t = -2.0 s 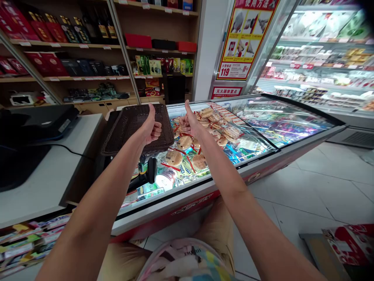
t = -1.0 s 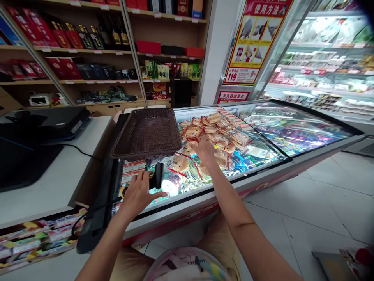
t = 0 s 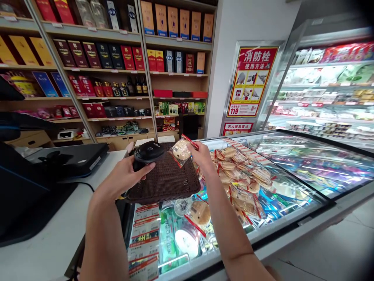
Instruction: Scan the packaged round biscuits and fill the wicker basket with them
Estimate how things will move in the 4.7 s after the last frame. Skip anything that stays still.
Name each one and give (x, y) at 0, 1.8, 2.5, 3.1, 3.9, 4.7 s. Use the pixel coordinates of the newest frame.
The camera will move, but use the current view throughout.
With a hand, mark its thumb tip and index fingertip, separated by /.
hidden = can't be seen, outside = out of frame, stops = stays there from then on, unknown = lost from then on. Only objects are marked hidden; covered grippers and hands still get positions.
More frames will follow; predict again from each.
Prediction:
black handheld barcode scanner: hidden hidden (171, 156) (163, 155) (169, 157) (165, 157)
packaged round biscuit: (182, 151) (177, 171) (177, 171) hidden hidden hidden
packaged round biscuit: hidden (206, 165) (190, 154) (178, 168) stops
packaged round biscuit: hidden hidden hidden hidden (193, 157) (176, 178)
right hand: (187, 145)/(187, 147) (211, 165)/(213, 160) (195, 153)/(196, 150) (222, 161)/(229, 157) (198, 154)/(200, 147) (198, 171)/(201, 168)

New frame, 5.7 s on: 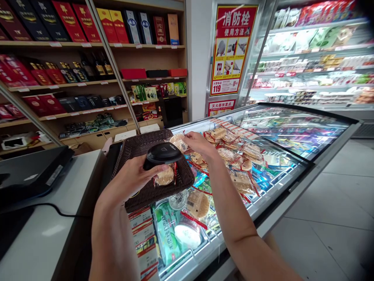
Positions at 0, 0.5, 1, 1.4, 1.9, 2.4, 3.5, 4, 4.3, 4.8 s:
black handheld barcode scanner: (162, 154) (141, 155) (148, 155) (151, 152) (144, 150) (147, 160) hidden (142, 150) (169, 163) (227, 191)
packaged round biscuit: (179, 143) (169, 157) (169, 157) (169, 157) hidden hidden hidden hidden hidden hidden
packaged round biscuit: hidden hidden (215, 133) (187, 141) (171, 151) (170, 158) hidden hidden hidden hidden
packaged round biscuit: hidden hidden hidden hidden hidden hidden (171, 143) (166, 149) (171, 155) (171, 155)
left hand: (168, 166)/(158, 171) (146, 167)/(135, 177) (153, 168)/(142, 176) (159, 163)/(149, 171) (152, 159)/(142, 169) (156, 171)/(140, 181) unknown
right hand: (182, 137)/(182, 141) (185, 144)/(187, 145) (213, 137)/(225, 127) (194, 133)/(195, 133) (177, 144)/(178, 143) (199, 184)/(201, 177) (175, 133)/(177, 135) (167, 142)/(168, 141) (204, 150)/(206, 151) (238, 177)/(242, 173)

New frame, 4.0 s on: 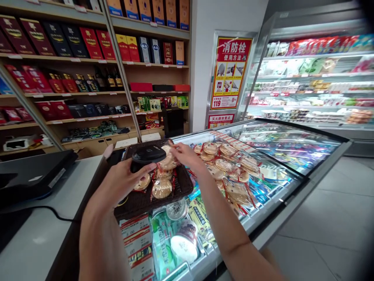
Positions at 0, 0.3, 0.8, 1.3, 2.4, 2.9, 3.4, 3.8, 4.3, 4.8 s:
black handheld barcode scanner: (147, 156) (171, 169) (223, 197) (203, 214) hidden (198, 211) (186, 222) (182, 248) (165, 261) (128, 248)
packaged round biscuit: hidden hidden (236, 191) (235, 200) (167, 185) (157, 189) (157, 189) (157, 189) (157, 189) hidden
packaged round biscuit: (226, 210) (226, 210) (226, 210) (226, 210) (226, 210) (226, 210) (217, 217) (206, 211) (188, 207) (142, 188)
right hand: (169, 150)/(170, 150) (204, 160)/(205, 160) (236, 188)/(240, 184) (242, 185)/(237, 181) (184, 177)/(178, 170) (225, 212)/(239, 195) (226, 219)/(234, 202) (222, 210)/(224, 207) (204, 206)/(207, 204) (181, 188)/(182, 183)

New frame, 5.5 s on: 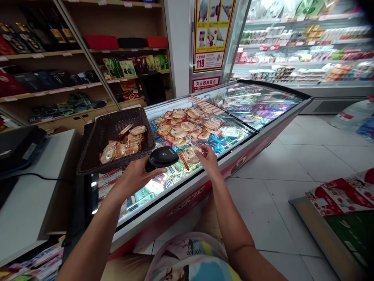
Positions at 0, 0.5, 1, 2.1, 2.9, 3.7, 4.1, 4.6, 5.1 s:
black handheld barcode scanner: (162, 158) (150, 162) (78, 180) (142, 146) (113, 155) (109, 157) (144, 149) (150, 147) (93, 170)
packaged round biscuit: (192, 154) (179, 153) (126, 144) hidden hidden hidden hidden hidden hidden
packaged round biscuit: hidden hidden hidden (196, 133) (147, 141) hidden hidden hidden hidden
packaged round biscuit: hidden hidden hidden hidden hidden (174, 142) (176, 143) (177, 140) (131, 142)
left hand: (167, 168)/(158, 167) (154, 171)/(145, 173) (83, 192)/(76, 201) (149, 156)/(138, 161) (119, 163)/(113, 169) (115, 166)/(107, 174) (149, 157)/(138, 164) (155, 156)/(146, 159) (99, 179)/(96, 184)
right hand: (195, 151)/(199, 149) (181, 150)/(186, 148) (125, 144)/(132, 136) (193, 131)/(191, 127) (159, 136)/(155, 134) (172, 140)/(181, 131) (181, 140)/(185, 140) (182, 137)/(186, 137) (136, 138)/(142, 135)

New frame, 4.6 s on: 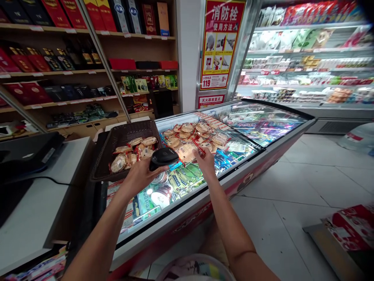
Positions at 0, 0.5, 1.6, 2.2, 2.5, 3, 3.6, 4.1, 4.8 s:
black handheld barcode scanner: (164, 158) (110, 176) (171, 157) (163, 164) (139, 170) (105, 182) (181, 149) (179, 149) (123, 168)
packaged round biscuit: (187, 152) (143, 151) hidden hidden hidden hidden hidden hidden hidden
packaged round biscuit: hidden hidden (205, 147) (187, 159) (160, 158) (132, 161) (152, 152) (152, 152) hidden
packaged round biscuit: hidden hidden hidden hidden hidden hidden (220, 139) (204, 142) (158, 143)
left hand: (169, 166)/(159, 169) (116, 185)/(110, 191) (174, 167)/(163, 171) (167, 175)/(155, 178) (142, 181)/(134, 185) (110, 192)/(101, 201) (187, 158)/(175, 162) (185, 157)/(173, 161) (129, 177)/(120, 183)
right hand: (193, 149)/(196, 150) (148, 148)/(154, 145) (200, 152)/(207, 145) (192, 156)/(196, 148) (172, 153)/(178, 147) (141, 153)/(146, 145) (218, 139)/(230, 141) (213, 138)/(217, 134) (164, 142)/(170, 138)

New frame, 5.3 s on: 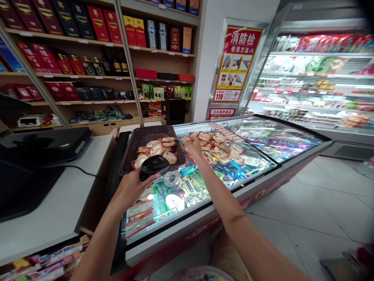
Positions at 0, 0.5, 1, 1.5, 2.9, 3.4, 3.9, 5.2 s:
black handheld barcode scanner: (154, 166) (205, 157) (212, 158) (197, 161) (156, 167) (194, 160) hidden (178, 158)
packaged round biscuit: hidden (236, 150) (227, 152) (209, 156) hidden hidden hidden hidden
packaged round biscuit: hidden hidden hidden hidden (198, 154) (206, 159) (196, 155) hidden
left hand: (160, 174)/(149, 181) (210, 165)/(196, 169) (219, 165)/(203, 168) (202, 170)/(190, 174) (161, 176)/(151, 181) (200, 167)/(187, 170) unknown
right hand: (187, 141)/(190, 138) (230, 155)/(243, 154) (231, 156)/(233, 151) (209, 161)/(209, 153) (192, 154)/(200, 148) (205, 161)/(209, 156) (201, 154)/(203, 151) unknown

